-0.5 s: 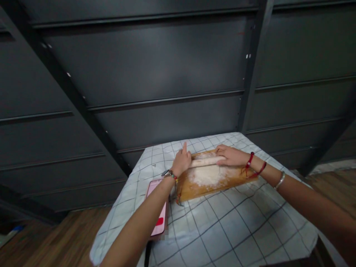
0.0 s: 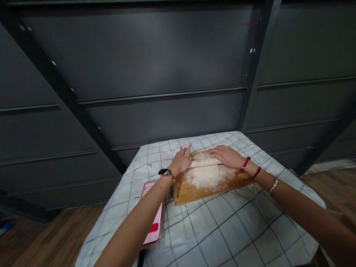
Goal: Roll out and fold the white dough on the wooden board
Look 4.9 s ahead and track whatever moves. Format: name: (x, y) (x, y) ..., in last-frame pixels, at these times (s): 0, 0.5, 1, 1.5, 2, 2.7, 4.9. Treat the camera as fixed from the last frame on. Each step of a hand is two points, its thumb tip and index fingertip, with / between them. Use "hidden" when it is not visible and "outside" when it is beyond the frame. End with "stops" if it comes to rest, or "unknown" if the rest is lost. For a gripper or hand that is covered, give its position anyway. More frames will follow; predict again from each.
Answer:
right hand: (214, 155)/(209, 152) (210, 163)/(207, 163) (209, 162)/(210, 164) (209, 174)/(211, 176) (219, 160)/(212, 155) (211, 154)/(208, 148) (213, 163)/(210, 156)

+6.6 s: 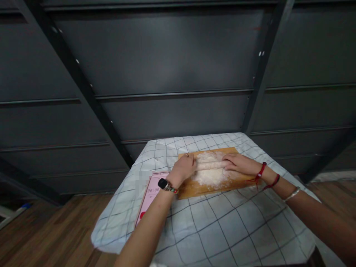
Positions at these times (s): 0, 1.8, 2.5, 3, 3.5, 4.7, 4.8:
wooden rolling pin: (211, 165) (212, 164) (210, 155) (208, 157) (208, 157) (211, 162) (210, 160)
left hand: (194, 161)/(193, 161) (196, 164)/(192, 163) (198, 157)/(197, 157) (193, 147)/(190, 142) (192, 150)/(191, 142) (197, 159)/(196, 148) (197, 156)/(194, 146)
right hand: (222, 166)/(221, 162) (223, 160)/(224, 162) (225, 157)/(223, 155) (214, 147)/(213, 150) (213, 145)/(211, 145) (218, 159)/(216, 157) (216, 154)/(214, 155)

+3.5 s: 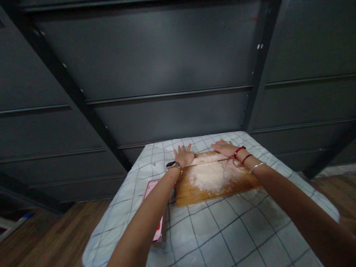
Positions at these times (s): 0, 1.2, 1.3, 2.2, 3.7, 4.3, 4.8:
wooden rolling pin: (208, 159) (211, 165) (210, 163) (205, 158) (201, 157) (201, 155) (207, 160)
left hand: (192, 152)/(190, 145) (197, 163)/(195, 151) (196, 160)/(193, 149) (190, 152)/(185, 144) (189, 149)/(188, 147) (189, 149)/(190, 148) (193, 156)/(192, 148)
right hand: (213, 147)/(211, 146) (219, 162)/(217, 160) (216, 157)/(214, 157) (210, 149)/(209, 144) (213, 154)/(212, 154) (214, 150)/(210, 148) (213, 153)/(211, 153)

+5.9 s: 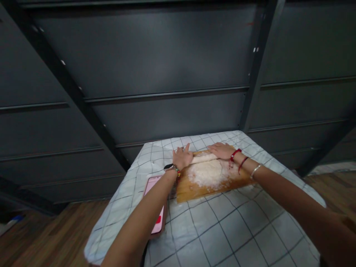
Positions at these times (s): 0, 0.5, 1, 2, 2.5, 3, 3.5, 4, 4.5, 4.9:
wooden rolling pin: (204, 158) (205, 160) (203, 156) (202, 156) (203, 156) (204, 156) (206, 155) (207, 160) (208, 164) (205, 166)
left hand: (190, 152)/(187, 143) (190, 156)/(189, 147) (189, 151)/(187, 143) (190, 152)/(187, 148) (190, 152)/(187, 149) (190, 152)/(188, 150) (189, 152)/(188, 148) (190, 159)/(189, 147) (190, 161)/(190, 149) (184, 159)/(183, 144)
right hand: (210, 150)/(207, 150) (210, 155)/(206, 152) (207, 149)/(206, 146) (206, 158)/(205, 155) (206, 151)/(207, 154) (209, 167)/(210, 169) (213, 147)/(211, 147) (217, 165)/(214, 155) (221, 166)/(216, 163) (225, 169)/(218, 167)

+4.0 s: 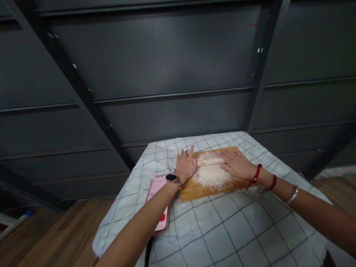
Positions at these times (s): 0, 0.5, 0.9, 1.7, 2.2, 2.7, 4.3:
wooden rolling pin: (210, 161) (212, 165) (209, 166) (208, 162) (212, 153) (218, 160) (218, 159)
left hand: (193, 159)/(193, 147) (194, 161)/(193, 149) (188, 159)/(187, 145) (191, 153)/(191, 145) (192, 144)/(194, 139) (199, 153)/(200, 144) (201, 158)/(199, 145)
right hand: (220, 166)/(218, 156) (225, 166)/(220, 164) (229, 170)/(222, 168) (232, 157)/(222, 158) (235, 152)/(230, 148) (232, 160)/(229, 160) (229, 152)/(223, 146)

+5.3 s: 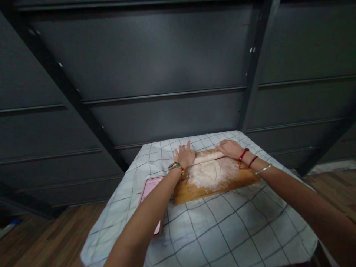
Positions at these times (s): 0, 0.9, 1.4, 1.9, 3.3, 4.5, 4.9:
wooden rolling pin: (209, 157) (209, 163) (213, 169) (214, 167) (211, 168) (213, 169) (214, 170)
left hand: (194, 151)/(192, 144) (193, 154)/(192, 143) (198, 158)/(198, 145) (199, 158)/(199, 147) (198, 161)/(197, 150) stops
right hand: (216, 148)/(221, 150) (219, 150)/(220, 152) (222, 158)/(224, 161) (219, 158)/(213, 157) (217, 157)/(213, 151) (218, 159)/(213, 154) (217, 162)/(212, 156)

